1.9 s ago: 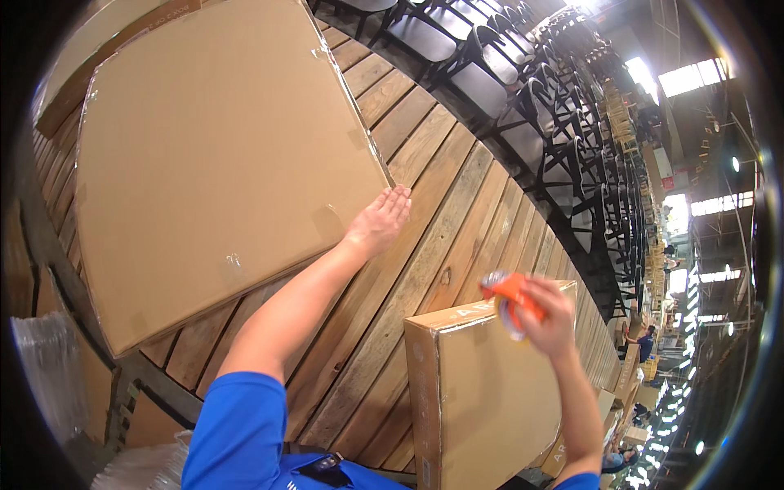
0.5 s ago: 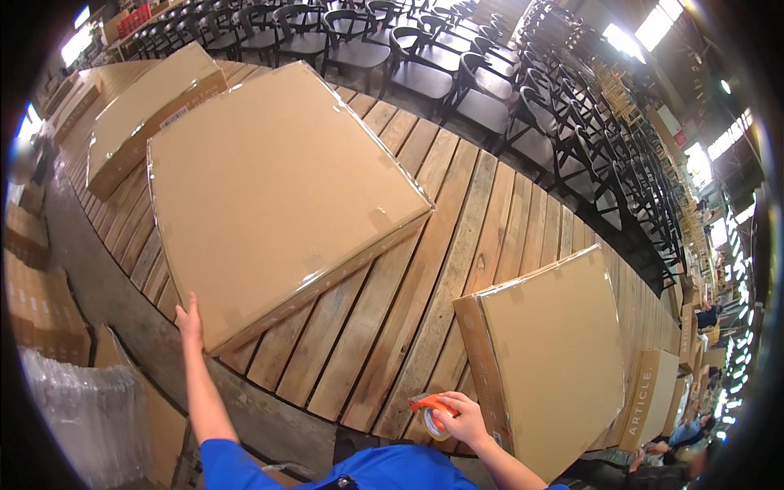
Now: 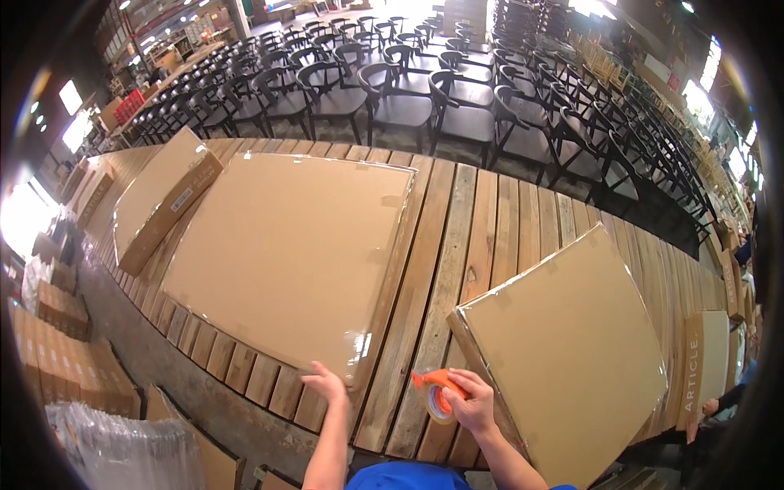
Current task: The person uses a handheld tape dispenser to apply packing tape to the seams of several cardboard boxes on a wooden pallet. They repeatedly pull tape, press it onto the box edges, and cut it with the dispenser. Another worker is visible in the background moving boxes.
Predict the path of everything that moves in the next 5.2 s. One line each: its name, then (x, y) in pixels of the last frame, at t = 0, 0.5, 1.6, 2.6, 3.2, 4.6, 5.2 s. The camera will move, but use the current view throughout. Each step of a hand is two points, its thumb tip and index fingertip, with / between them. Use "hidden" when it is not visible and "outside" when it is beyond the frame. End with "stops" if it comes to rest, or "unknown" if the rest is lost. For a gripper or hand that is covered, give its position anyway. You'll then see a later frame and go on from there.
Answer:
orange tape dispenser with tape roll: (441, 393) (445, 304) (413, 174) (456, 239) (454, 238) (460, 384) (449, 403)
large flat cardboard box: (294, 257) (311, 246) stops
left hand: (309, 363)/(298, 378) (383, 320)/(386, 312) (378, 214)/(375, 200) (397, 172)/(388, 164) (382, 156)/(385, 139) (280, 341)/(281, 318) (188, 296)/(176, 296)
right hand: (443, 390)/(447, 374) (453, 291)/(459, 281) (414, 158)/(418, 157) (471, 229)/(467, 224) (452, 233)/(456, 228) (485, 365)/(458, 359) (451, 397)/(445, 395)

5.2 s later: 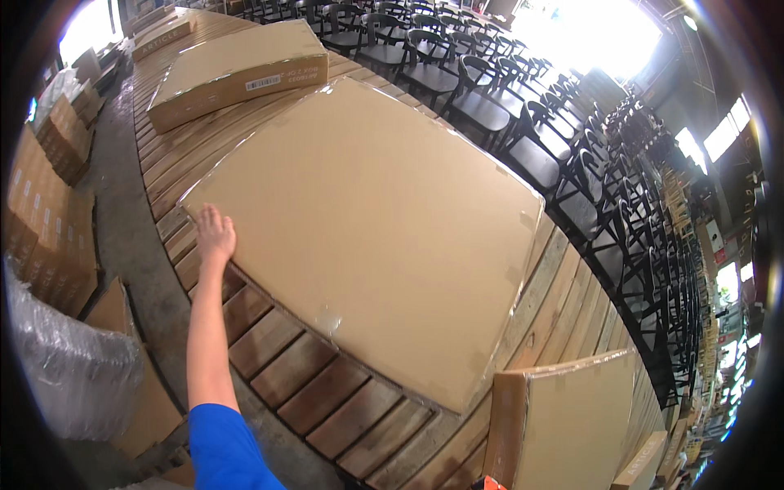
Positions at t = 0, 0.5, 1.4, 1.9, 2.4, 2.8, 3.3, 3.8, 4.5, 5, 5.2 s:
orange tape dispenser with tape roll: (494, 484) outside outside outside outside outside outside outside outside outside outside
large flat cardboard box: (374, 233) (368, 236) (353, 282) (359, 293) (365, 279) (365, 279) (365, 279) (365, 279) (365, 279) hidden hidden
left hand: (227, 216)/(209, 205) (207, 199)/(182, 194) (288, 436)/(254, 439) outside/(396, 483) (224, 369)/(230, 352) (167, 327)/(158, 295) (309, 440)/(309, 424) outside unknown
right hand: (501, 480)/(490, 474) (505, 483)/(497, 477) outside outside outside outside outside outside outside outside outside

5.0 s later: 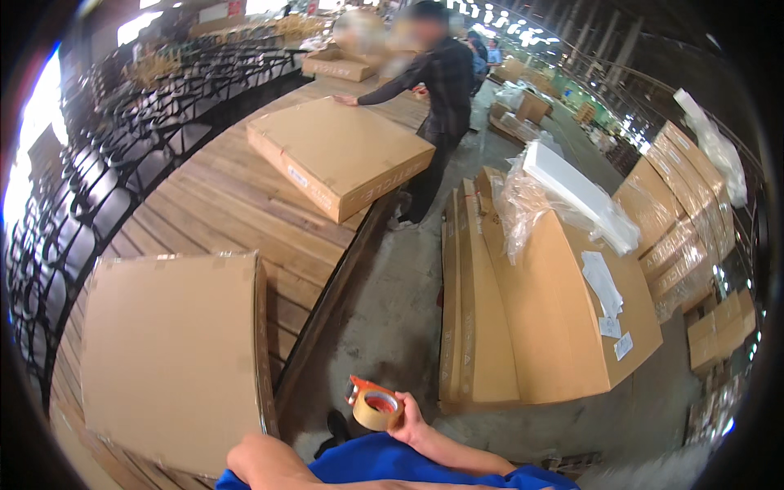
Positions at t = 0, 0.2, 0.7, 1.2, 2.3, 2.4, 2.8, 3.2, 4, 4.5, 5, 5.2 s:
orange tape dispenser with tape roll: (374, 405) (392, 399) (405, 391) (406, 383) (391, 278) (389, 276) (401, 283) (424, 277) (393, 222) (384, 192) (352, 182) (345, 184)
large flat cardboard box: (339, 149) (339, 149) (339, 149) (339, 149) (339, 149) (339, 149) (339, 149) (339, 149) (340, 157) (337, 158) (329, 173) (329, 173)
left hand: outside (326, 445)/(425, 399) (272, 405)/(230, 386) (264, 404)/(226, 391) (350, 286)/(342, 276) (354, 280)/(345, 268) (334, 293)/(334, 295) (346, 260)/(341, 261) (313, 194)/(297, 205) (331, 202)/(319, 209) (327, 202)/(340, 211) (325, 204)/(332, 208)
right hand: (398, 392)/(381, 393) (410, 390)/(392, 390) (423, 379)/(410, 380) (418, 367)/(410, 370) (408, 268)/(393, 265) (407, 266)/(392, 264) (419, 273)/(406, 274) (442, 271)/(431, 272) (408, 214)/(395, 215) (402, 183)/(390, 182) (366, 187)/(357, 178) (361, 190)/(351, 180)

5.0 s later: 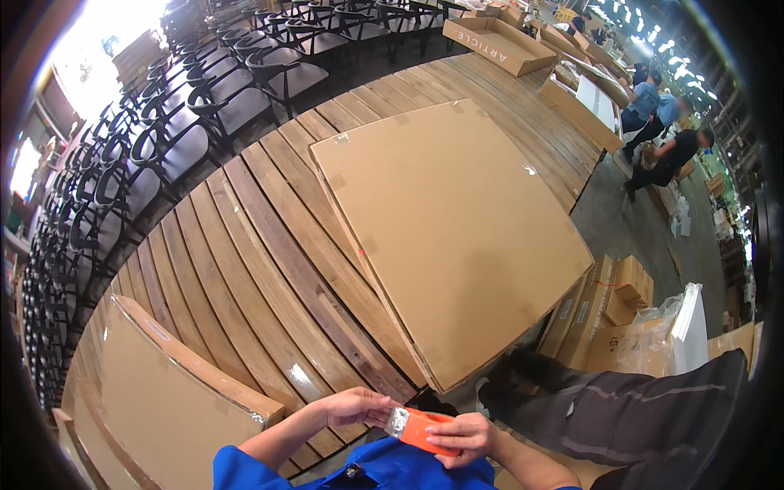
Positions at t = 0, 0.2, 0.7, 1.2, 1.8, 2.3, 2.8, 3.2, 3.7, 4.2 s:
orange tape dispenser with tape roll: (423, 431) (414, 420) (400, 367) (367, 289) (368, 282) (367, 277) (367, 280) (401, 358) (418, 371) (420, 365)
left hand: (386, 397)/(401, 407) (382, 397)/(391, 401) (290, 208)/(293, 208) (303, 148)/(302, 146) (313, 146)/(296, 141) (337, 197)/(317, 189) (337, 220)/(328, 208) (334, 202)/(315, 193) (335, 200)/(316, 189) (375, 275)/(355, 263)
right hand: (439, 450)/(431, 440) (430, 446)/(421, 437) (399, 392)/(401, 375) (365, 310)/(366, 293) (365, 303)/(367, 285) (359, 294)/(365, 280) (353, 294)/(362, 282) (393, 382)/(398, 365) (411, 392)/(414, 377) (405, 381)/(413, 365)

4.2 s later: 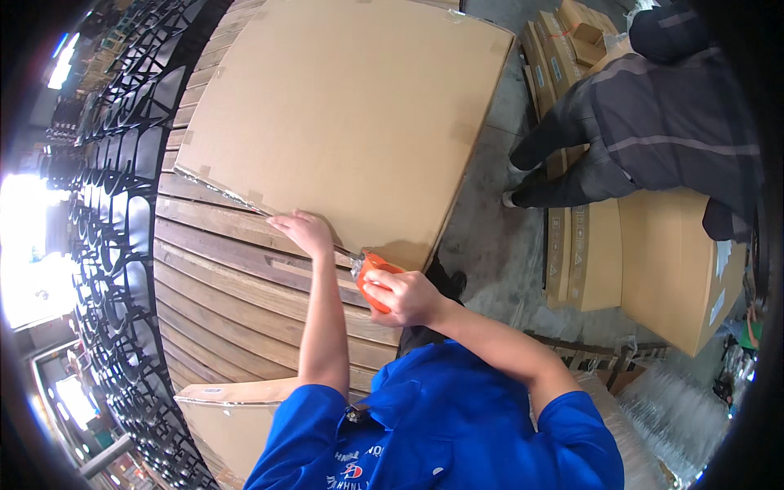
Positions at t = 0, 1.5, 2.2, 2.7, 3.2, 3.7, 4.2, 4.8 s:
orange tape dispenser with tape roll: (377, 281) (601, 254) (533, 101) (503, 98) (493, 94) (491, 98) (490, 101) (548, 50)
large flat cardboard box: (343, 122) (343, 122) (324, 113) (326, 102) (332, 106) stops
left hand: (295, 212)/(272, 217) (332, 234)/(305, 239) (358, 262)/(339, 254) (375, 270)/(356, 267) (365, 271)/(359, 273) (358, 273)/(352, 280) (357, 266)/(361, 291) (386, 227)/(388, 253)
right hand: (374, 308)/(368, 287) (610, 281)/(603, 274) (555, 117)/(543, 116) (533, 107)/(521, 111) (520, 98)/(510, 104) (519, 102)/(508, 108) (515, 111)/(504, 116) (571, 61)/(563, 60)

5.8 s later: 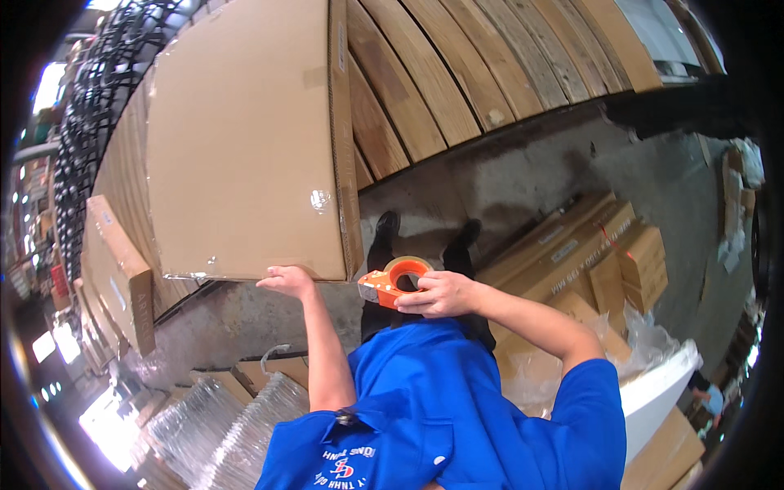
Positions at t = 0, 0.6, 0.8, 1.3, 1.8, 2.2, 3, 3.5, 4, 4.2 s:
orange tape dispenser with tape roll: (396, 283) (660, 191) (664, 153) (553, 50) outside outside (352, 1) (356, 41) (349, 48) (343, 45)
large flat cardboard box: (245, 141) (256, 143) (255, 150) (253, 139) (228, 128) stops
left hand: (264, 267)/(252, 285) (274, 266)/(259, 284) (271, 266)/(256, 283) (234, 266)/(218, 276) (278, 309)/(261, 296) (278, 291)/(275, 292) (255, 304)/(269, 320) (220, 311)/(232, 323) (216, 312)/(229, 327) (218, 313)/(230, 332)
right hand: (423, 308)/(401, 308) (664, 224)/(658, 213) (671, 190)/(662, 177) (590, 82)/(568, 72) (438, 7)/(414, 7) (387, 10)/(379, 2) (388, 1)/(361, 9) (393, 41)/(366, 49) (386, 48)/(355, 56) (381, 45)/(351, 55)

